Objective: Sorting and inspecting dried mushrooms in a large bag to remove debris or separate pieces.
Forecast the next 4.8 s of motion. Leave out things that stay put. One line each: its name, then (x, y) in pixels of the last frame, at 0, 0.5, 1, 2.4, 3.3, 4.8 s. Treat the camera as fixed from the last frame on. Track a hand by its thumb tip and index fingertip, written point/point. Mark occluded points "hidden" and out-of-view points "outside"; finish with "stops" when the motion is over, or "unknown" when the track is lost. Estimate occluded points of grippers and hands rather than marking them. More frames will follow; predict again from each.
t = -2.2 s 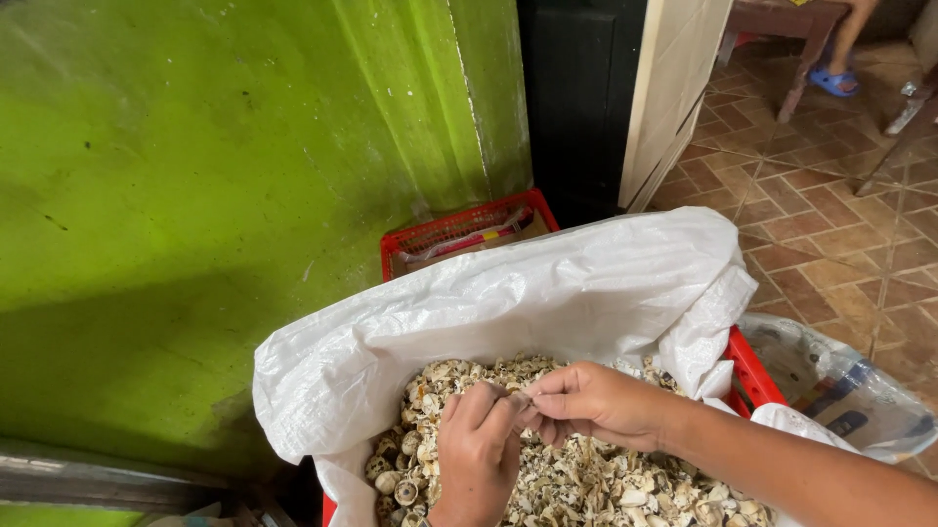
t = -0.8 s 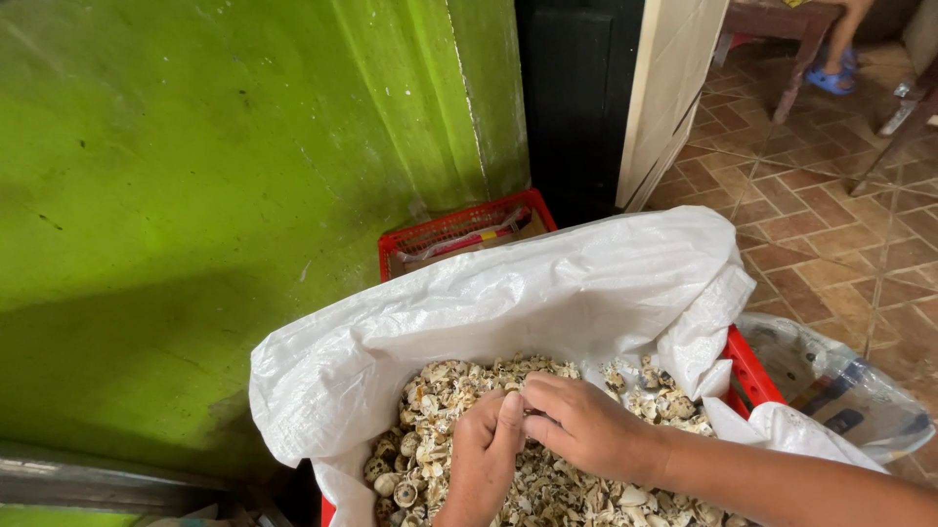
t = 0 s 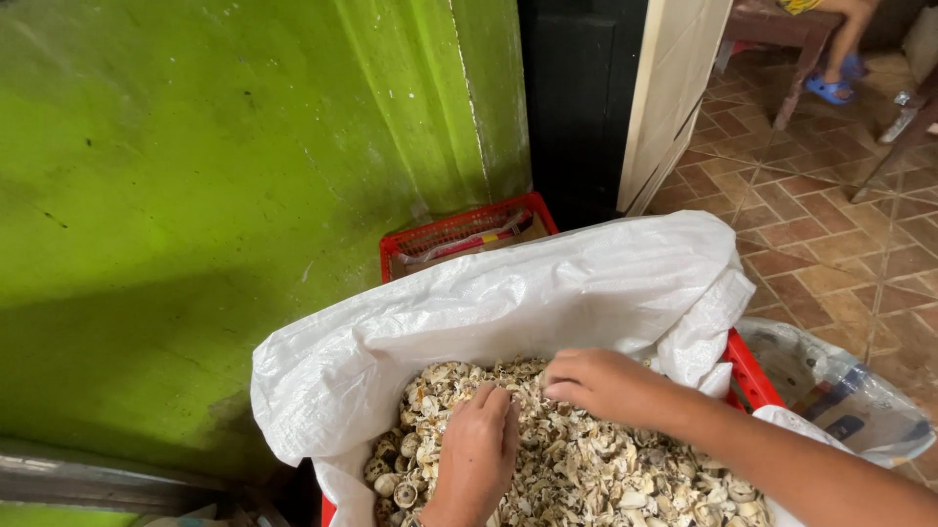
left hand: (514, 404)/(515, 416) (523, 411)/(515, 435) (517, 418)/(521, 389) (526, 408)/(528, 388) (508, 402)/(518, 397) (521, 402)/(529, 425)
right hand: (548, 393)/(552, 405) (632, 381)/(615, 385) (574, 401)/(566, 398) (530, 400)/(529, 410) (523, 394)/(526, 416) (533, 394)/(516, 399)

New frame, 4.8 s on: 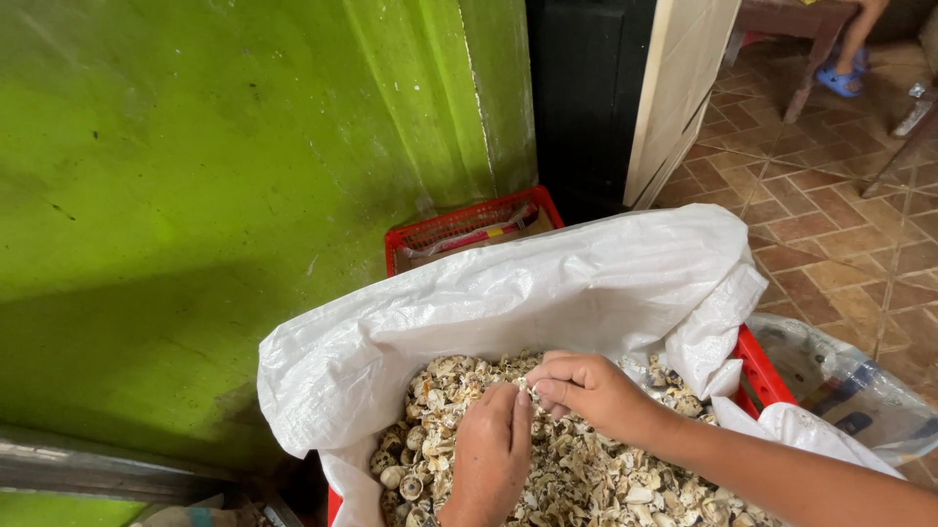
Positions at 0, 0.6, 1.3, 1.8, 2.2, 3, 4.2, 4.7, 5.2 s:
left hand: (525, 396)/(533, 419) (542, 403)/(538, 435) (556, 409)/(535, 392) (515, 387)/(515, 408) (518, 392)/(524, 430) (543, 406)/(529, 419) (485, 413)/(497, 413) (532, 416)/(537, 376) (550, 412)/(540, 373)
right hand: (537, 388)/(521, 393) (539, 381)/(551, 406) (534, 386)/(544, 409) (533, 391)/(516, 409) (524, 415)/(530, 417) (538, 409)/(551, 434) (652, 389)/(653, 409) (545, 412)/(542, 422) (542, 405)/(527, 402)

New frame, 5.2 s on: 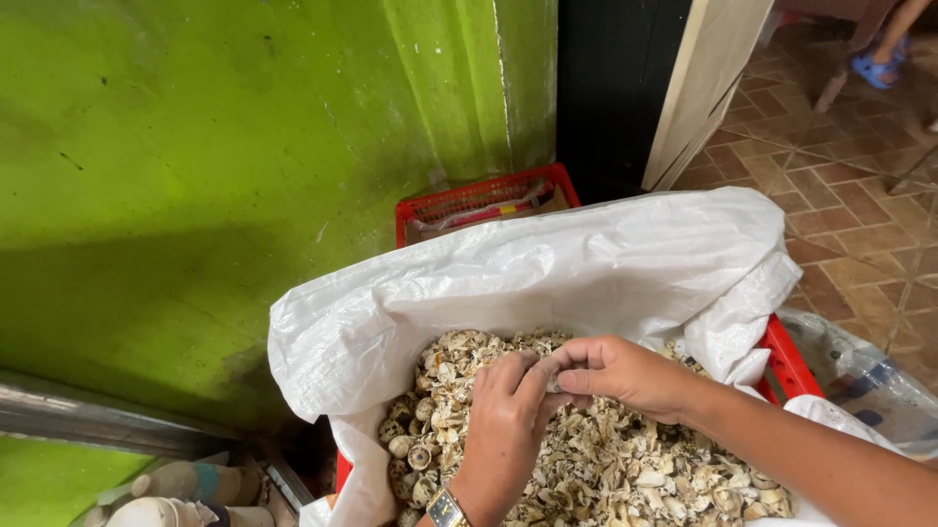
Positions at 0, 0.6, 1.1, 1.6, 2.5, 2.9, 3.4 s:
left hand: (567, 392)/(559, 353) (566, 392)/(556, 359) (553, 390)/(553, 366) (542, 383)/(545, 387) (530, 375)/(540, 383) (559, 386)/(564, 361) (543, 379)/(547, 379)

